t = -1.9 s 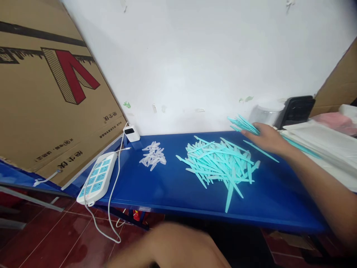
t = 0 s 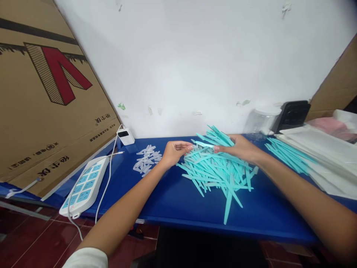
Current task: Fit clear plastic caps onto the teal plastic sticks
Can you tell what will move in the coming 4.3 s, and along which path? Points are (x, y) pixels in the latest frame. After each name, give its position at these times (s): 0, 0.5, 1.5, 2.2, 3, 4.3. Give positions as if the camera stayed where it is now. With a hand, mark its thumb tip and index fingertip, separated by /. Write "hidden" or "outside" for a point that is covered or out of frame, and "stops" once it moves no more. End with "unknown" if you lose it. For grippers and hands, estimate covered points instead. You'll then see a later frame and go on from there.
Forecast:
bunch of teal plastic sticks: (221, 138) (223, 139) (220, 138) (228, 132) (220, 140) (225, 131)
clear plastic cap: hidden hidden hidden (160, 162) (189, 144) (193, 151)
teal plastic stick: hidden hidden hidden (216, 133) (205, 145) hidden
left hand: (194, 148)/(193, 146) (195, 149)/(194, 147) (197, 150)/(195, 147) (160, 167)/(160, 161) (189, 143)/(187, 141) (196, 151)/(192, 151)
right hand: (215, 150)/(215, 149) (214, 151)/(217, 151) (211, 145)/(215, 152) (220, 135)/(226, 145) (213, 149)/(220, 156) (220, 135)/(224, 141)

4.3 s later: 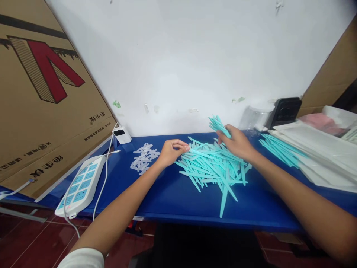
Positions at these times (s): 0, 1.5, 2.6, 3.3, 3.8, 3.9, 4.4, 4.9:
bunch of teal plastic sticks: (221, 127) (214, 136) (209, 142) (212, 137) (211, 138) (211, 138) (209, 142) (210, 142)
clear plastic cap: hidden (174, 146) (194, 148) hidden hidden hidden hidden hidden
clear plastic cap: hidden hidden hidden hidden (160, 155) (167, 148) (185, 139) (184, 141)
teal plastic stick: hidden (209, 140) (204, 149) hidden hidden hidden hidden hidden
left hand: (192, 148)/(189, 148) (177, 147)/(173, 147) (193, 150)/(193, 146) (170, 149)/(167, 149) (162, 158)/(158, 156) (171, 152)/(167, 150) (183, 139)/(183, 137) (182, 137)/(182, 139)
right hand: (216, 131)/(220, 138) (210, 141)/(214, 147) (205, 151)/(208, 152) (207, 143)/(210, 149) (207, 144)/(209, 144) (208, 144)/(208, 145) (206, 149)/(207, 148) (206, 149)/(207, 146)

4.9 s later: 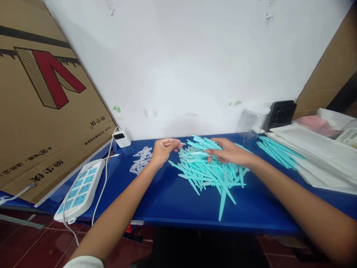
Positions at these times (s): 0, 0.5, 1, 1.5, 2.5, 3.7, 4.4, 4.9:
clear plastic cap: hidden hidden hidden hidden (163, 149) (189, 146) (190, 146) (188, 143)
left hand: (181, 140)/(180, 142) (186, 144)/(185, 146) (190, 146)/(186, 150) (183, 143)/(182, 144) (167, 151)/(162, 151) (188, 145)/(187, 147) (190, 146)/(189, 149) (188, 147)/(186, 142)

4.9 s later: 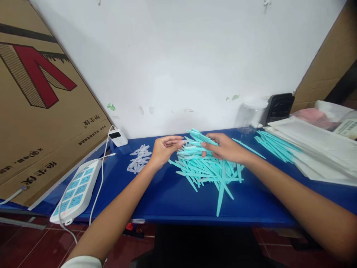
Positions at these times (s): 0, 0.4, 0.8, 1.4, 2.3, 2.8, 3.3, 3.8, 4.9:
bunch of teal plastic sticks: (204, 138) (201, 145) (199, 146) (204, 139) (207, 137) (207, 137) (204, 139) (205, 141) (209, 134)
clear plastic cap: (185, 141) (191, 148) (191, 154) (189, 149) hidden hidden hidden hidden hidden
clear plastic cap: hidden hidden hidden hidden hidden (149, 152) (181, 147) (184, 147) (185, 151)
left hand: (185, 144)/(183, 139) (190, 151)/(189, 148) (192, 155)/(191, 153) (190, 150)/(187, 149) (155, 154)/(151, 152) (148, 161)/(147, 158) (181, 147)/(180, 146) (183, 146)/(183, 146) (187, 148)/(184, 149)
right hand: (200, 145)/(205, 148) (198, 152)/(203, 152) (196, 155)/(202, 154) (201, 143)/(208, 147) (203, 142)/(208, 146) (204, 142)/(208, 145) (200, 145)/(205, 148) (201, 149)/(209, 150) (205, 137)/(204, 142)

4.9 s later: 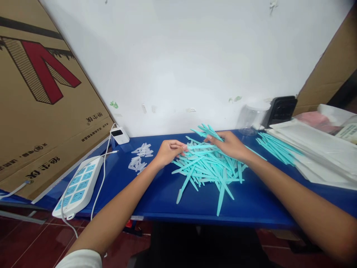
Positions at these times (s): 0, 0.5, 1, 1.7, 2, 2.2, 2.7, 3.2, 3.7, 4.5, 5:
bunch of teal plastic sticks: (211, 133) (213, 133) (211, 133) (207, 139) (206, 140) (207, 139) (205, 143) (209, 137) (216, 133) (217, 130) (211, 138)
clear plastic cap: hidden hidden hidden (174, 147) (184, 147) (184, 147) (190, 151) (189, 149) (187, 152) hidden hidden
clear plastic cap: hidden hidden hidden hidden hidden hidden hidden hidden hidden (158, 150) (181, 148)
teal plastic stick: hidden (204, 136) (204, 138) (199, 144) (197, 147) (198, 146) (199, 151) (201, 148) hidden hidden hidden
left hand: (189, 147)/(186, 148) (188, 148)/(186, 149) (158, 150)/(156, 149) (174, 148)/(172, 148) (184, 149)/(183, 148) (183, 149)/(182, 147) (190, 151)/(188, 146) (189, 150)/(187, 145) (189, 152)/(188, 152) (156, 154)/(156, 153) (182, 148)/(181, 147)
right hand: (207, 136)/(205, 141) (208, 137)/(214, 143) (209, 138)/(212, 145) (204, 143)/(206, 149) (204, 146)/(205, 150) (204, 144)/(206, 149) (201, 149)/(204, 153) (204, 140)/(210, 145) (210, 134)/(216, 143) (212, 132)/(217, 141) (205, 140)/(206, 143)

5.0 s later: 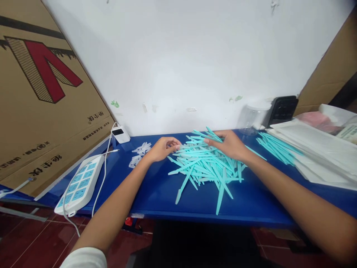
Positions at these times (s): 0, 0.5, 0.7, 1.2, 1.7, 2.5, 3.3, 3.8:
bunch of teal plastic sticks: (211, 137) (208, 138) (208, 139) (216, 131) (214, 132) (209, 139) (206, 143) (207, 142)
clear plastic cap: hidden hidden hidden hidden (155, 148) (182, 153) (185, 154) (188, 150)
teal plastic stick: (200, 139) (198, 145) (198, 147) hidden hidden hidden hidden hidden
teal plastic stick: hidden hidden hidden hidden (205, 135) (197, 145) (196, 151) (197, 150)
left hand: (182, 147)/(181, 146) (187, 147)/(186, 143) (189, 149)/(187, 143) (182, 145)/(184, 145) (154, 152)/(150, 152) (183, 154)/(181, 153) (185, 159)/(184, 157) (188, 152)/(185, 150)
right hand: (205, 140)/(206, 143) (203, 142)/(205, 147) (200, 144)/(205, 149) (209, 134)/(215, 142) (208, 136)/(215, 143) (203, 146)/(205, 147) (201, 151)/(202, 151) (199, 149)/(202, 150)

